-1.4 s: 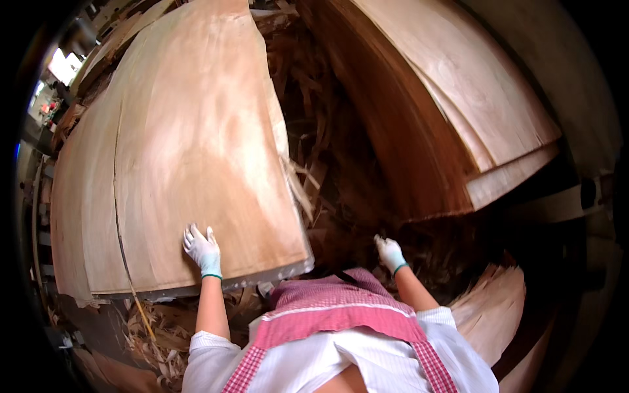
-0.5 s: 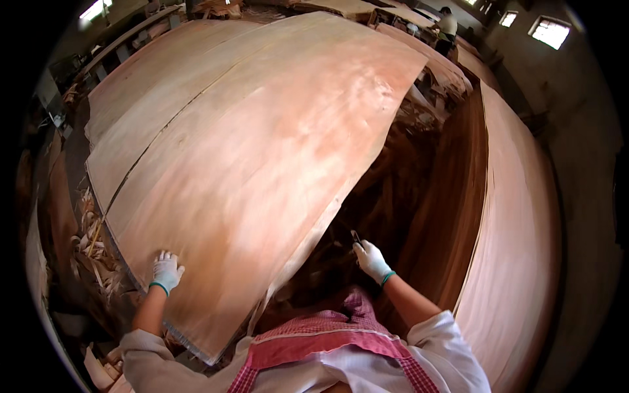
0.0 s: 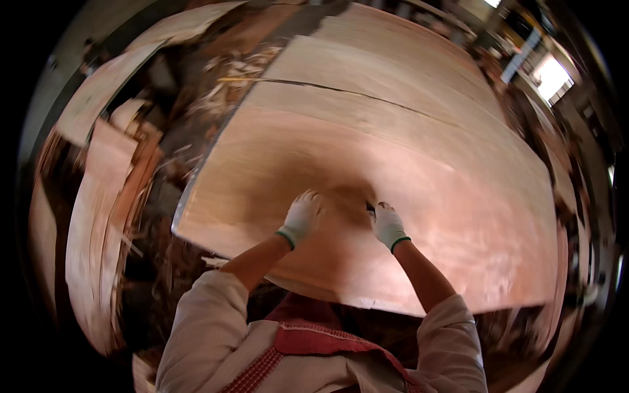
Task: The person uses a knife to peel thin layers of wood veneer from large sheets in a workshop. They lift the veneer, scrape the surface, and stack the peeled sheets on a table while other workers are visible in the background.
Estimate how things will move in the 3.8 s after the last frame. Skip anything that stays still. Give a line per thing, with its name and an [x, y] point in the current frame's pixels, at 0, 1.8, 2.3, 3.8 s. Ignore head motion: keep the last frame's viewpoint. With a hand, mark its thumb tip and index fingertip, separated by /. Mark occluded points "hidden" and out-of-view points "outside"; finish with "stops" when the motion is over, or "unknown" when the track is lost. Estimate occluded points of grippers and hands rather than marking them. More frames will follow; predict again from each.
black-handled knife: [371, 208] [415, 161] [481, 189] [557, 243]
left hand: [323, 209]/[320, 198] [395, 156]/[393, 144] [477, 186]/[478, 175] [536, 223]/[537, 215]
right hand: [371, 213]/[376, 211] [422, 164]/[420, 164] [484, 192]/[482, 192] [556, 243]/[555, 241]

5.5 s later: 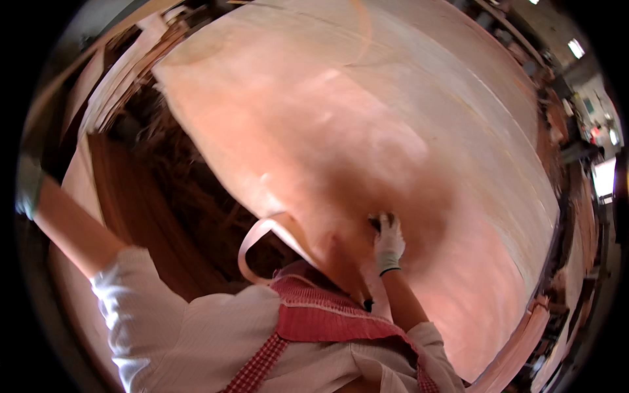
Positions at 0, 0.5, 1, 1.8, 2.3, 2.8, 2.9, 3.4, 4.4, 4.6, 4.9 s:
black-handled knife: [375, 224] [383, 212] [338, 230] [344, 234] [350, 239] [345, 233] [348, 236] [300, 125] outside outside outside
large pink veneer sheet: [344, 172] [344, 172] [344, 172] [344, 172] [312, 146] [286, 127] [280, 124] [256, 112] stops
long thin veneer strip: [98, 41] [122, 229] hidden hidden hidden hidden hidden hidden hidden hidden hidden
long curled veneer strip: [260, 226] [260, 226] [270, 218] [243, 156] hidden hidden hidden hidden hidden hidden hidden
left hand: [109, 76]/[114, 67] [224, 262]/[218, 256] [259, 219]/[265, 219] [215, 136]/[212, 129] [214, 135]/[213, 134] [207, 132]/[206, 133] [202, 130]/[200, 132] [195, 35]/[195, 32] [267, 30]/[276, 35] [264, 37]/[276, 44] outside
right hand: [384, 231]/[386, 213] [384, 226]/[385, 206] [346, 235]/[343, 216] [349, 240]/[347, 217] [354, 245]/[353, 222] [350, 234]/[345, 218] [351, 236]/[350, 223] [311, 110]/[311, 111] outside outside outside

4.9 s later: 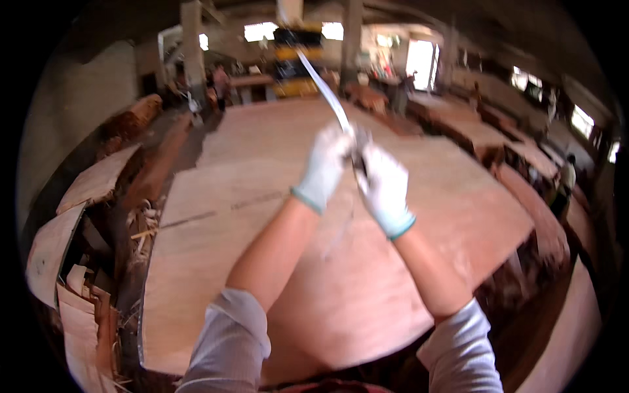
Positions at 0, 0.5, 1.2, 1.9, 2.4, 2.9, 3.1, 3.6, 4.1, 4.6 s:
black-handled knife: [361, 164] [491, 275] [368, 366] [353, 349] [486, 286] [547, 274] [467, 331] [387, 346] [358, 352] [374, 341]
white paper tape strip: [351, 187] [460, 323] [372, 339] [371, 346] [457, 294] [516, 297] [474, 328] [378, 358] [359, 356] [369, 358]
left hand: [346, 133]/[356, 132] [467, 246]/[472, 232] [359, 370]/[362, 368] [338, 371]/[340, 353] [372, 351]/[382, 341] [368, 354]/[378, 340] [355, 357]/[362, 348] [338, 363]/[340, 354] [332, 361]/[335, 353] [359, 358]/[359, 343]
right hand: [353, 168]/[356, 156] [492, 256]/[492, 235] [360, 364]/[361, 351] [348, 351]/[347, 347] [501, 263]/[492, 264] [542, 268]/[539, 268] [462, 328]/[461, 329] [379, 346]/[378, 347] [351, 352]/[353, 357] [367, 343]/[369, 344]

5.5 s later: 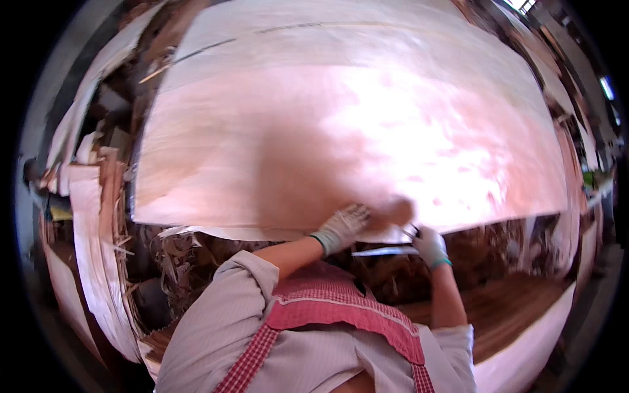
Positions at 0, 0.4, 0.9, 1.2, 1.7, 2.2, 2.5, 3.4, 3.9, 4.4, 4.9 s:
black-handled knife: [415, 234] [428, 189] [203, 134] [199, 126] [195, 103] [250, 86] [285, 96] [334, 95] [398, 86] [474, 192] [489, 199]
white paper tape strip: [385, 252] [410, 177] [185, 135] [197, 134] [193, 111] [240, 92] [272, 87] [321, 91] [381, 87] [468, 202] [485, 184]
left hand: [361, 234]/[367, 216] [392, 181]/[401, 167] [169, 131]/[172, 131] [169, 113]/[168, 117] [175, 95]/[170, 90] [242, 63]/[233, 55] [266, 47]/[256, 39] [287, 65]/[284, 52] [313, 75]/[314, 71] [468, 177]/[472, 170] [482, 152]/[482, 151]
right hand: [413, 237]/[416, 234] [414, 183]/[417, 181] [197, 138]/[204, 136] [194, 129]/[198, 130] [192, 104]/[196, 105] [245, 87]/[250, 89] [279, 82]/[278, 89] [323, 83]/[325, 88] [380, 68]/[381, 68] [470, 189]/[479, 184] [483, 197]/[482, 193]

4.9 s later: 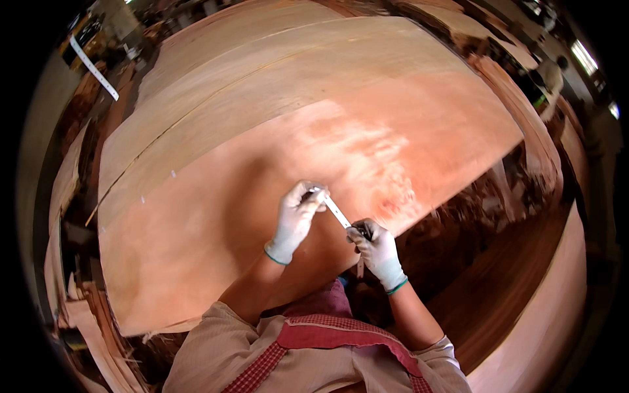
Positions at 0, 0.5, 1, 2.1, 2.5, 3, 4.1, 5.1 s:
black-handled knife: [363, 233] [318, 141] [343, 106] [434, 95] [434, 98] [441, 79] [486, 94] [420, 204]
white paper tape strip: [344, 222] [304, 140] [333, 109] [425, 93] [422, 90] [436, 81] hidden hidden
left hand: [319, 191]/[321, 189] [282, 117]/[278, 117] [291, 111]/[284, 103] [415, 83]/[412, 83] [409, 77]/[405, 73] [435, 81]/[431, 73] [445, 75]/[442, 69] unknown
right hand: [352, 235]/[349, 232] [310, 144]/[313, 148] [337, 110]/[339, 112] [431, 95]/[432, 98] [424, 89]/[425, 93] [441, 79]/[440, 80] [479, 85]/[481, 90] [417, 209]/[416, 214]

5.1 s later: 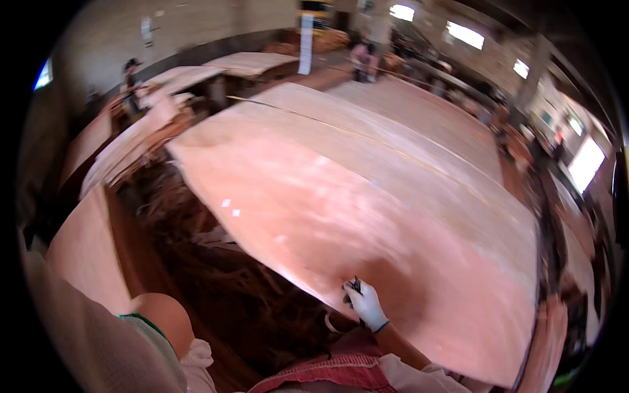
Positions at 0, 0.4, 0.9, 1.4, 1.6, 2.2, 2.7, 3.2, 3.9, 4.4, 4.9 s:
black-handled knife: [354, 288] [258, 267] [187, 210] [155, 188] [146, 179] [139, 148] [166, 126] [206, 109] [213, 118] [235, 106] [262, 91]
large pale tan veneer sheet: [408, 157] [408, 157] [408, 157] [408, 157] [408, 157] [408, 157] [408, 157] [408, 157] [408, 157] [298, 112] [283, 81]
right hand: [347, 286]/[345, 289] [251, 268]/[252, 272] [182, 211]/[185, 215] [153, 188]/[156, 192] [143, 180]/[144, 182] [136, 148]/[138, 151] [164, 125]/[165, 127] [205, 108]/[205, 108] [221, 116]/[221, 118] [237, 105]/[237, 107] [270, 86]/[270, 90]

